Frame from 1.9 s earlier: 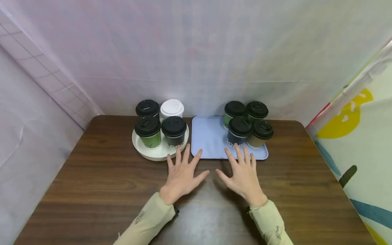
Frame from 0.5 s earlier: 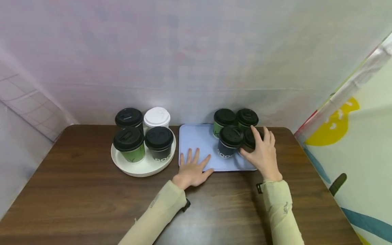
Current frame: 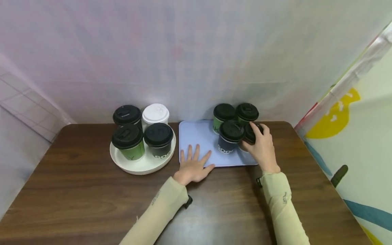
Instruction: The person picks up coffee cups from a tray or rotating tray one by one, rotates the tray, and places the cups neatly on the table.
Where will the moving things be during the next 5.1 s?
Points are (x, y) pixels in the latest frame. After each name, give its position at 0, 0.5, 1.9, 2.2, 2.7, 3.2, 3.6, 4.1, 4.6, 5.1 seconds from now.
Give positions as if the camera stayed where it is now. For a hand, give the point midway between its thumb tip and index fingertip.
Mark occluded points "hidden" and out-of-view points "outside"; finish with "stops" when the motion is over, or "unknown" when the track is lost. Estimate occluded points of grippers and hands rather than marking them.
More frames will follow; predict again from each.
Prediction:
brown coffee cup with black lid: (251, 135) (251, 136) (258, 137) (259, 138) (261, 143) (267, 146) (272, 148) (277, 152) (284, 155) (288, 157)
right hand: (245, 131) (246, 130) (254, 132) (255, 133) (257, 137) (264, 141) (268, 143) (274, 146) (281, 149) (286, 151)

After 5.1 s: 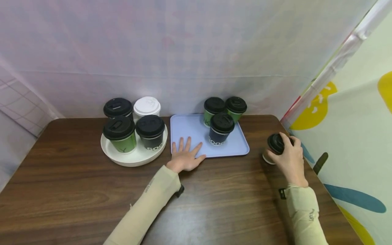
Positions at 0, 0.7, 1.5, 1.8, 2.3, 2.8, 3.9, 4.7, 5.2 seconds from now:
brown coffee cup with black lid: (274, 148) (280, 150) (286, 152) (287, 153) (289, 154) (290, 155) (292, 157) stops
right hand: (272, 142) (278, 144) (284, 146) (285, 146) (286, 148) (287, 149) (290, 151) (241, 136) (216, 123)

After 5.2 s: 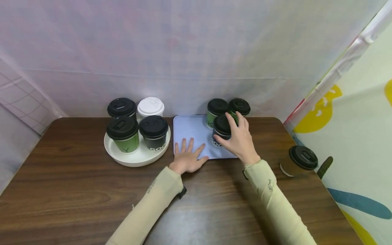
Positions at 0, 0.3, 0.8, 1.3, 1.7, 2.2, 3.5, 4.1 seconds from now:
dark navy coffee cup with black lid: (222, 131) (222, 131) (222, 130) (222, 130) (223, 130) (225, 132) (232, 135) (235, 136)
right hand: (219, 125) (215, 122) (215, 123) (215, 123) (216, 123) (218, 124) (226, 128) (229, 129)

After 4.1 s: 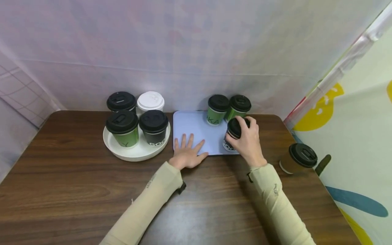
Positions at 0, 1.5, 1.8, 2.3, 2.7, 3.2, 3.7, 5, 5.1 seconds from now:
dark navy coffee cup with black lid: (235, 133) (246, 137) (249, 140) (255, 143) (260, 146) (266, 148) (269, 151) (272, 154) (272, 154)
right hand: (229, 126) (240, 129) (243, 131) (250, 135) (255, 137) (261, 140) (262, 143) (267, 145) (267, 146)

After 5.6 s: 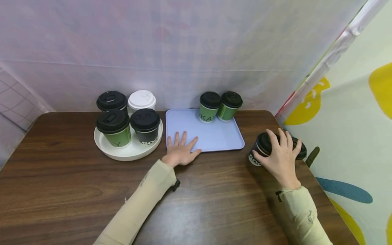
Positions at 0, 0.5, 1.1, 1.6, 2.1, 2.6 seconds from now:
right hand: (258, 141) (246, 131) (224, 118) (223, 110) (224, 105) (224, 100)

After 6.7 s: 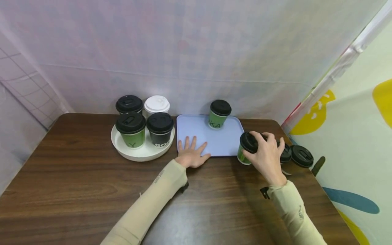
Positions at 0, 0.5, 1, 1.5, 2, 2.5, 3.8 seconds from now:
green coffee cup with black lid: (249, 148) (249, 151) (251, 155) (250, 154) (249, 154) (248, 155) (244, 154)
right hand: (245, 142) (246, 145) (247, 149) (247, 149) (246, 148) (246, 149) (227, 145)

